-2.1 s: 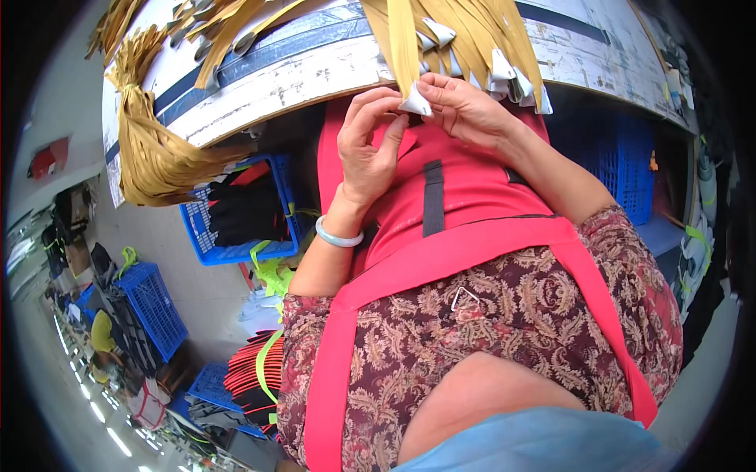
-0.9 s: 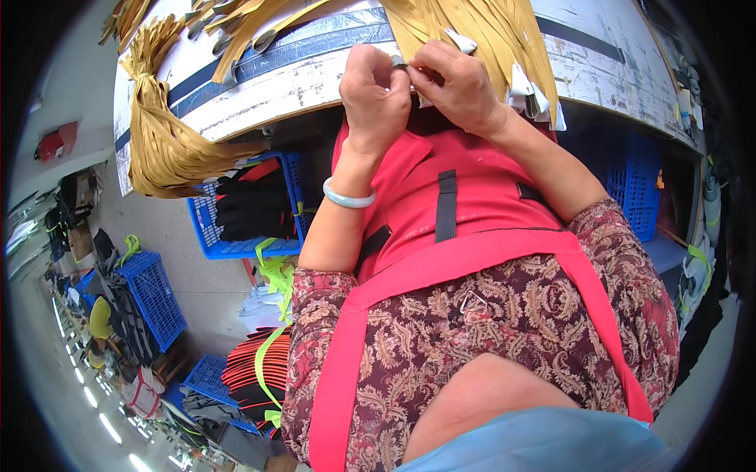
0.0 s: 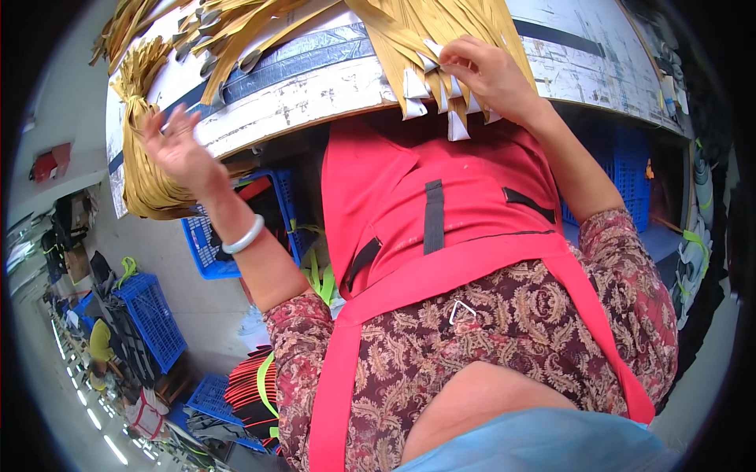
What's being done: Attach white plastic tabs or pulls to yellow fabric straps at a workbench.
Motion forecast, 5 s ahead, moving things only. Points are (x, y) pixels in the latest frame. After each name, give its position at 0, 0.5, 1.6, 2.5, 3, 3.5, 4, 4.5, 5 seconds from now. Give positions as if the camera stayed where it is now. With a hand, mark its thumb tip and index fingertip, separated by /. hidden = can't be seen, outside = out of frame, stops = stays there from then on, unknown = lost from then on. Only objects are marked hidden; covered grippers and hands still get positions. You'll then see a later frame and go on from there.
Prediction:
yellow strap with white-grey tab: (419, 29) (410, 31) (395, 27) hidden hidden hidden hidden hidden hidden
yellow strap with white-grey tab: hidden hidden hidden (423, 46) (403, 40) (389, 25) (372, 18) (372, 16) outside
left hand: (177, 110)/(167, 106) (415, 76)/(414, 62) (362, 68)/(352, 47) (219, 71)/(214, 60) (408, 86)/(410, 70) (391, 81)/(390, 69) (389, 85)/(384, 69) (370, 68)/(367, 66) (352, 65)/(341, 44)
right hand: (447, 67)/(445, 60) (431, 66)/(434, 62) (395, 65)/(396, 61) (440, 71)/(442, 69) (422, 83)/(427, 77) (403, 76)/(401, 73) (402, 79)/(397, 75) (388, 73)/(400, 66) (377, 49)/(371, 46)

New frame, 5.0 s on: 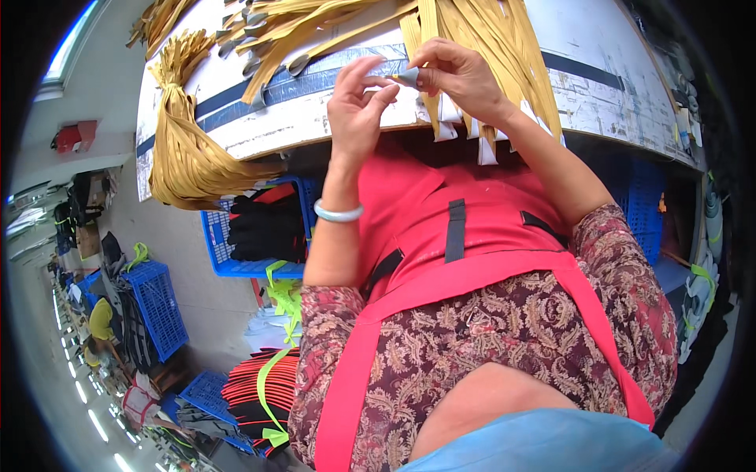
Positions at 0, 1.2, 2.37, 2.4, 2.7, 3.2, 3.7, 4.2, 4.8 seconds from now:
yellow strap with white-grey tab: hidden (439, 47) (426, 29) (426, 29) (427, 39) (287, 44) hidden hidden hidden
yellow strap with white-grey tab: hidden hidden hidden hidden hidden hidden (421, 83) (414, 66) (413, 54)
left hand: (393, 84)/(384, 63) (449, 104)/(450, 95) (420, 59)/(415, 63) (418, 56)/(414, 60) (422, 79)/(421, 80) (244, 67)/(248, 62) (423, 139)/(424, 126) (418, 114)/(417, 106) (400, 106)/(399, 99)
right hand: (416, 71)/(411, 68) (463, 95)/(464, 89) (429, 63)/(435, 60) (427, 61)/(435, 56) (439, 66)/(432, 64) (474, 61)/(472, 64) (435, 136)/(438, 127) (432, 102)/(428, 101) (413, 113)/(412, 107)

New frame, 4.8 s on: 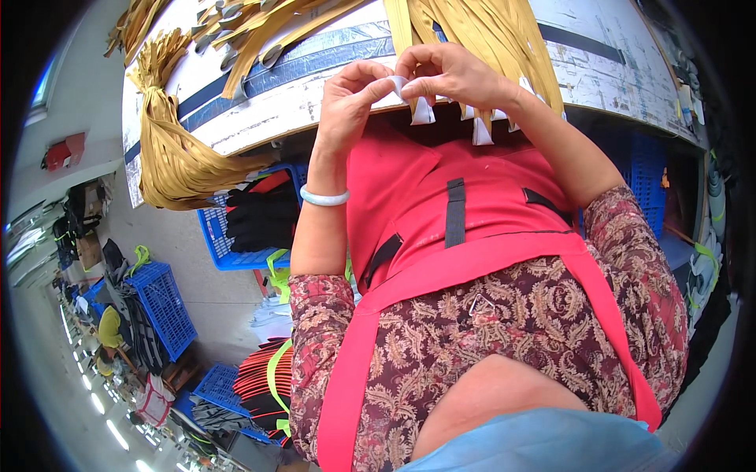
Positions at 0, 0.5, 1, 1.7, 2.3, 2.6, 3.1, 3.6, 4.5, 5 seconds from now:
yellow strap with white-grey tab: (421, 35) (421, 35) (421, 35) (420, 57) (397, 34) (395, 26) (385, 35) (267, 48) hidden hidden
yellow strap with white-grey tab: hidden hidden hidden hidden hidden hidden hidden (413, 47) (397, 51) (409, 36)
left hand: (388, 84)/(386, 78) (392, 79)/(394, 78) (388, 81)/(388, 80) (392, 119)/(394, 111) (397, 87)/(394, 79) (392, 82)/(390, 82) (385, 81)/(386, 73) (227, 98)/(226, 92) (411, 106)/(410, 103) (394, 98)/(397, 98)
right hand: (402, 91)/(401, 85) (395, 79)/(408, 71) (410, 52)/(408, 64) (426, 115)/(421, 104) (405, 85)/(408, 81) (400, 73)/(406, 66) (399, 59)/(394, 55) (474, 19)/(471, 25) (427, 102)/(416, 90) (408, 103)/(408, 92)

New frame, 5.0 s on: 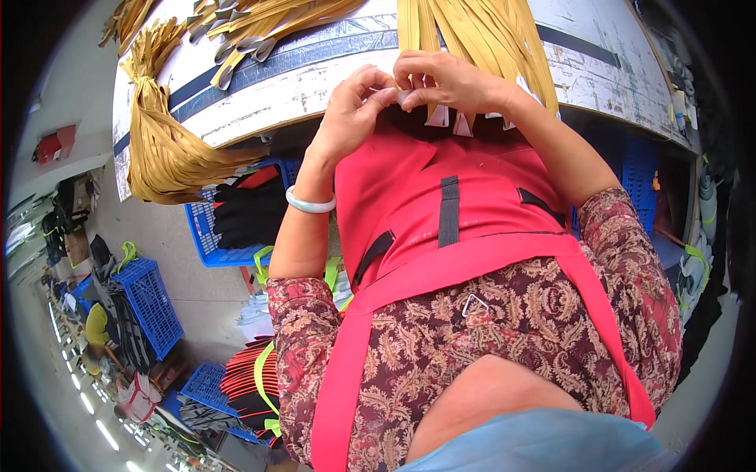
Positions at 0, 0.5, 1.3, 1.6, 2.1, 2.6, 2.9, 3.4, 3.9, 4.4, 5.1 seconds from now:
yellow strap with white-grey tab: (408, 31) (401, 22) (402, 15) (389, 36) hidden hidden hidden hidden hidden hidden hidden
yellow strap with white-grey tab: hidden hidden hidden hidden (432, 46) (411, 25) (407, 19) (401, 16) (392, 8) (402, 21) hidden
left hand: (390, 92)/(392, 92) (390, 81)/(388, 71) (381, 69)/(382, 60) (383, 72)/(380, 75) (409, 116)/(412, 109) (433, 82)/(428, 70) (433, 73)/(430, 68) (433, 76)/(429, 64) (397, 54)/(388, 43) (410, 73)/(402, 73) (414, 80)/(417, 70)
right hand: (403, 98)/(404, 87) (404, 71)/(403, 73) (394, 55)/(388, 53) (404, 49)/(411, 59) (456, 114)/(444, 109) (440, 61)/(441, 57) (445, 66)/(440, 61) (441, 60)/(446, 60) (413, 45)/(414, 39) (432, 51)/(438, 62) (442, 72)/(440, 65)

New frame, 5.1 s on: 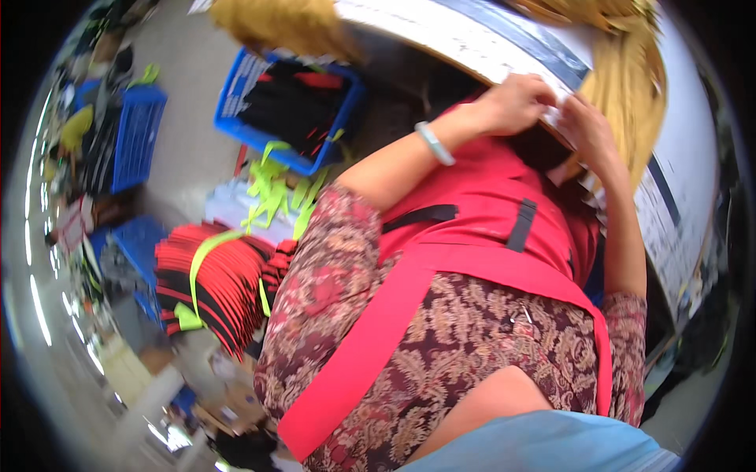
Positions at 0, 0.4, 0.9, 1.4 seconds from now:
left hand: (548, 108)/(554, 103) (591, 108)/(587, 98) (595, 102)/(595, 97) (574, 82)/(576, 75)
right hand: (564, 119)/(567, 113) (598, 98)/(596, 101) (603, 99)/(597, 96) (573, 81)/(581, 84)

